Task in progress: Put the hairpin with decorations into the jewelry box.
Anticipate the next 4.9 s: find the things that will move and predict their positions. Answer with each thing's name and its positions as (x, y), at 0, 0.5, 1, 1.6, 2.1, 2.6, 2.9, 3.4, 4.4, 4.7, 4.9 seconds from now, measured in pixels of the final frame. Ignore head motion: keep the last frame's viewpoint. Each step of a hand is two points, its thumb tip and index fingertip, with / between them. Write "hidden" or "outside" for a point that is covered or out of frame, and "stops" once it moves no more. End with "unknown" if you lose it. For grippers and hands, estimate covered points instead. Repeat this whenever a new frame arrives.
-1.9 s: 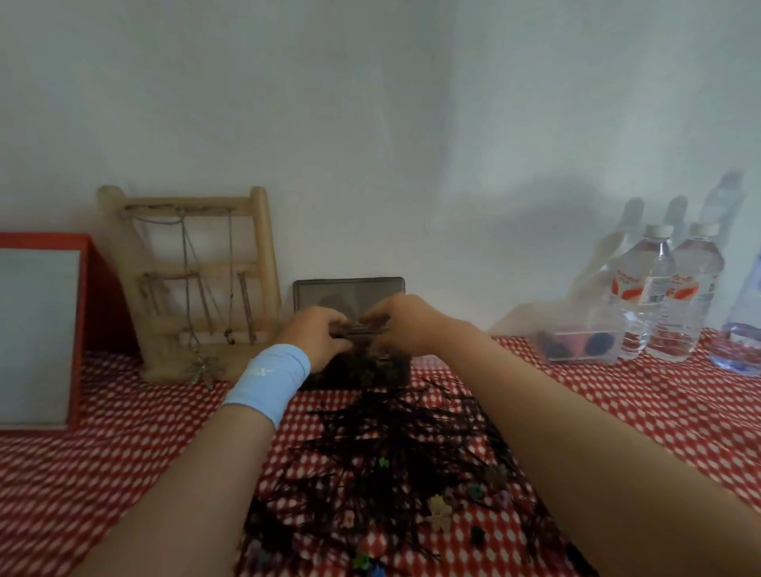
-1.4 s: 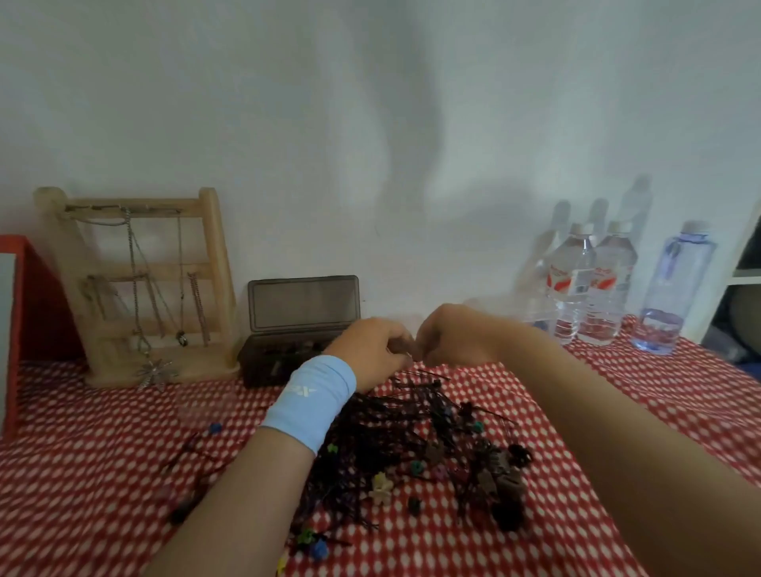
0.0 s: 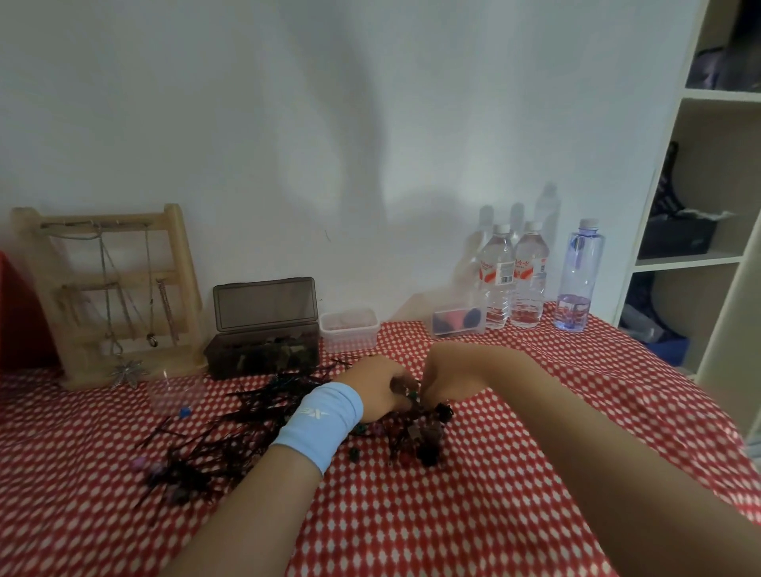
brown decorated hairpin: (407, 390) (397, 386) (404, 387) (298, 324) (279, 322) hidden hidden hidden hidden hidden hidden
brown openwork hairpin: (431, 436) (431, 436) (431, 436) (431, 436) (431, 436) (431, 436) (427, 433) (411, 407) (371, 360) (387, 373) (367, 352)
left hand: (410, 400)/(420, 386) (403, 401)/(407, 398) (415, 401)/(413, 396) (291, 329)/(295, 316) (269, 335)/(278, 320) (374, 389)/(376, 385) (414, 439)/(424, 424) (416, 422)/(416, 410) (379, 370)/(386, 365) (397, 385)/(403, 382) (371, 363)/(376, 358)
right hand: (424, 402)/(426, 398) (418, 379)/(410, 373) (426, 389)/(410, 385) (316, 327)/(307, 319) (300, 327)/(292, 314) (381, 379)/(373, 384) (438, 428)/(417, 417) (432, 411)/(416, 403) (439, 413)/(436, 397) (431, 402)/(416, 400) (392, 365)/(375, 367)

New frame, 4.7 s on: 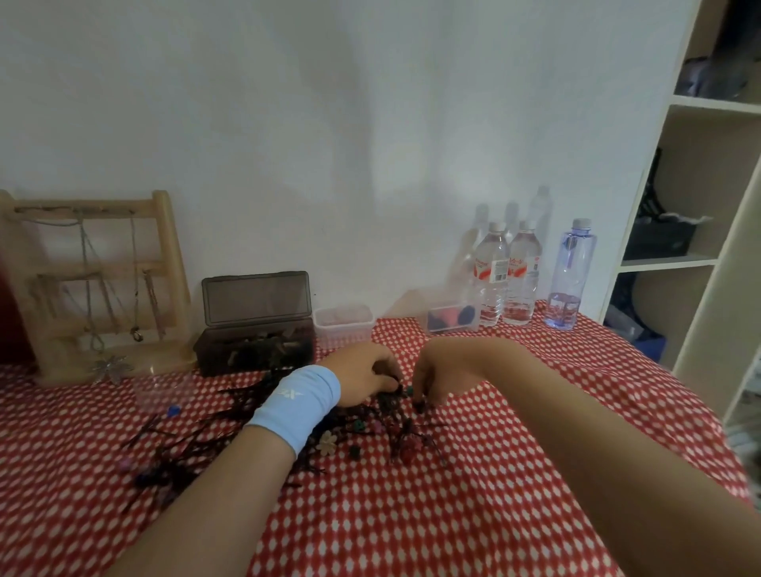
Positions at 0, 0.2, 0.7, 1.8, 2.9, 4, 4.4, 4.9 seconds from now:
brown openwork hairpin: (386, 370) (366, 349) (283, 316) hidden hidden hidden hidden hidden
left hand: (398, 383)/(403, 380) (371, 360)/(376, 355) (263, 319)/(267, 312) (259, 352)/(267, 348) (218, 385)/(225, 402) (136, 379)/(144, 372) (222, 324)/(225, 313) (220, 343)/(225, 338)
right hand: (432, 400)/(415, 398) (393, 363)/(375, 364) (295, 320)/(283, 302) (280, 365)/(270, 368) (243, 424)/(234, 419) (188, 412)/(178, 411) (257, 349)/(248, 348) (261, 356)/(252, 361)

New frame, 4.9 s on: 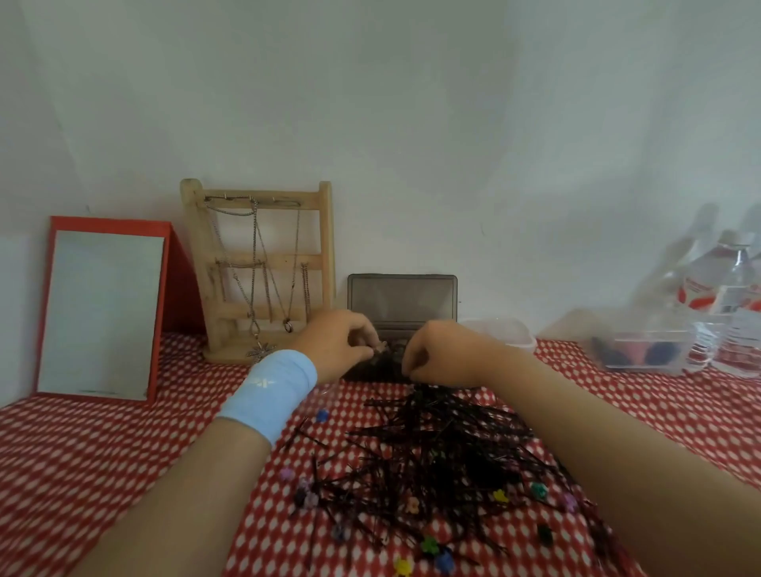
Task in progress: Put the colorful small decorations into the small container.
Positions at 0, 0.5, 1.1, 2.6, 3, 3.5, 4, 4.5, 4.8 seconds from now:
small clear round container: (321, 388) (325, 385) (354, 397) (351, 415) stops
small grey-blue clip: (340, 532) (340, 532) (340, 532) (340, 532) (340, 532) (340, 532) (340, 532) (328, 512) (350, 383)
left hand: (372, 349)/(378, 345) (341, 400)/(322, 353) (352, 403)/(328, 395) (285, 481)/(300, 473) (336, 370)/(338, 361) (301, 481)/(313, 476) (299, 491)/(301, 487) (302, 492)/(317, 483) (332, 382)/(336, 378)
right hand: (412, 370)/(402, 374) (405, 399)/(394, 398) (367, 370)/(367, 366) (392, 369)/(397, 368) (360, 365)/(354, 366) (313, 449)/(311, 446) (330, 482)/(328, 476) (323, 516)/(306, 506) (357, 384)/(349, 377)

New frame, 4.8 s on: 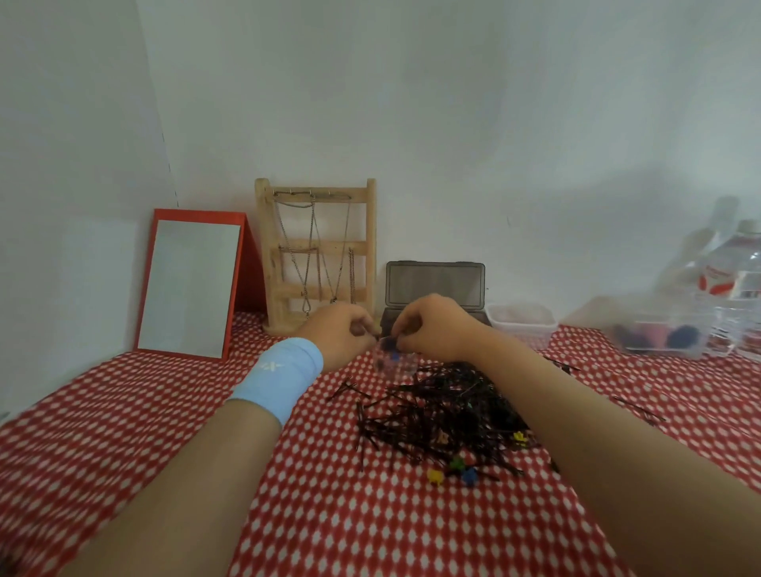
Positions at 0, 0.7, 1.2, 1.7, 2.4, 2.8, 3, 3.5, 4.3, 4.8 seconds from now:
black pompom hairpin: (505, 418) (505, 418) (505, 418) (505, 418) (505, 418) (505, 418) (497, 398) (479, 353) (490, 363) (498, 369)
left hand: (376, 340)/(379, 337) (454, 423)/(459, 420) (440, 398)/(440, 389) (394, 337)/(391, 323) (442, 365)/(448, 342) (471, 353)/(473, 338) (470, 360)/(465, 348) (463, 353)/(472, 337) (483, 352)/(484, 351) (507, 388)/(506, 370)
right hand: (396, 344)/(389, 339) (471, 401)/(457, 397) (458, 399)/(455, 398) (407, 338)/(403, 335) (460, 393)/(449, 375) (475, 340)/(474, 336) (497, 423)/(494, 405) (497, 366)/(479, 351) (506, 403)/(497, 395) (501, 367)/(496, 371)

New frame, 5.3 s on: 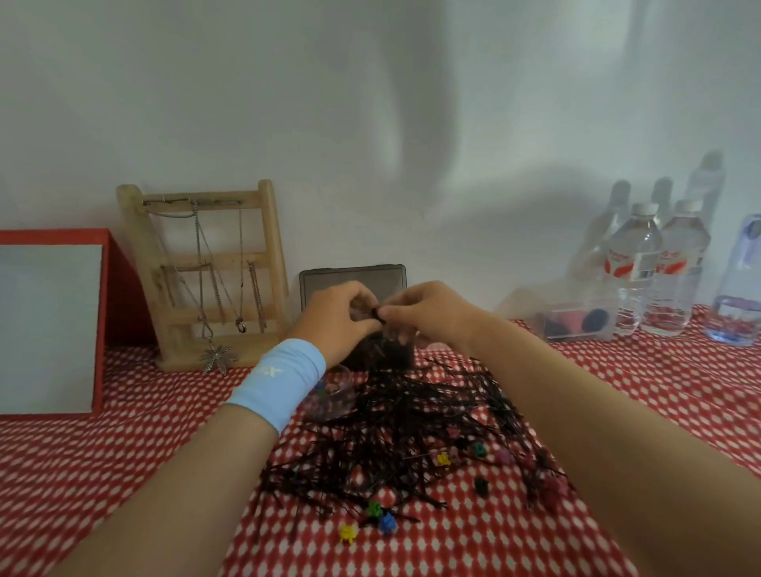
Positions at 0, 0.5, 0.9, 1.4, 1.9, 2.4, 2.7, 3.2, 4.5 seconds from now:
small blue flower clip: (388, 523) (388, 523) (388, 523) (388, 523) (388, 523) (388, 523) (388, 523) (388, 523) (394, 507)
small yellow claw clip: (442, 459) (442, 459) (442, 459) (442, 459) (442, 459) (442, 459) (437, 462) (365, 376) hidden
small teal clip: (479, 450) (479, 450) (479, 450) (479, 450) (479, 450) (468, 441) (461, 436) (410, 389) hidden
left hand: (382, 325)/(380, 309) (386, 354)/(398, 350) (455, 420)/(467, 414) (415, 418)/(434, 421) (459, 425)/(447, 414) (453, 441)/(458, 435) (447, 460)/(442, 451) (368, 374)/(367, 370) (356, 534)/(363, 517)
right hand: (383, 312)/(382, 314) (405, 354)/(399, 358) (459, 433)/(466, 428) (447, 412)/(444, 411) (456, 411)/(455, 406) (476, 436)/(468, 428) (467, 447)/(444, 437) (411, 391)/(407, 391) (370, 504)/(362, 495)

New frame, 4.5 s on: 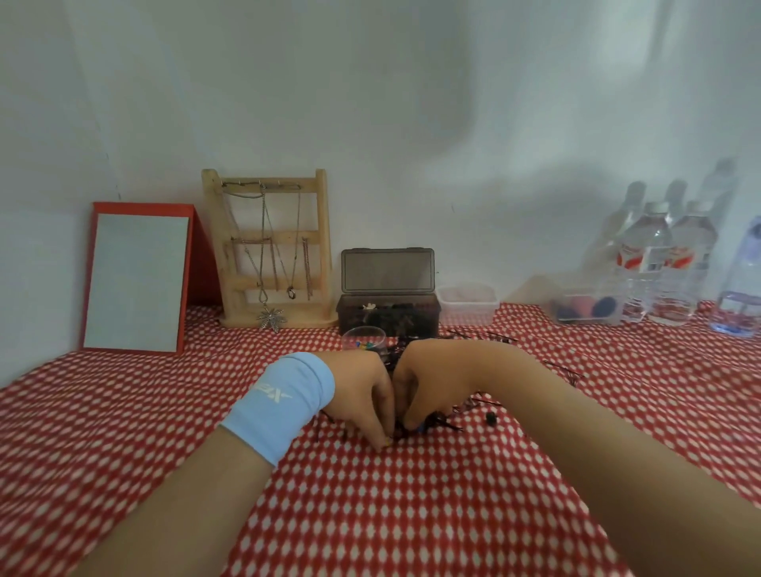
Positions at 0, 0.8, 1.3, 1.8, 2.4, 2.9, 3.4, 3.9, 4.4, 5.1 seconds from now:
small clear round container: (364, 340) (364, 340) (364, 340) (364, 340) (364, 340) (364, 340) (368, 345) (453, 346) (461, 367) (461, 367)
small yellow clip: (386, 443) (357, 351) (357, 351) (357, 351) hidden hidden hidden hidden hidden hidden
small dark green clip: (490, 418) (490, 418) (490, 418) (490, 418) (468, 363) hidden hidden hidden hidden hidden
left hand: (393, 437)/(397, 430) (363, 328)/(369, 311) (472, 383)/(485, 377) (497, 390)/(503, 388) (470, 365)/(477, 359) (363, 319)/(367, 309) (376, 356)/(365, 312) (463, 366)/(453, 311) (517, 328)/(520, 322) (518, 336)/(519, 328)
right hand: (402, 422)/(397, 415) (389, 327)/(382, 329) (496, 401)/(486, 395) (524, 385)/(499, 382) (504, 381)/(491, 378) (369, 322)/(364, 315) (390, 324)/(378, 318) (479, 332)/(467, 324) (539, 371)/(531, 364) (519, 363)/(522, 360)

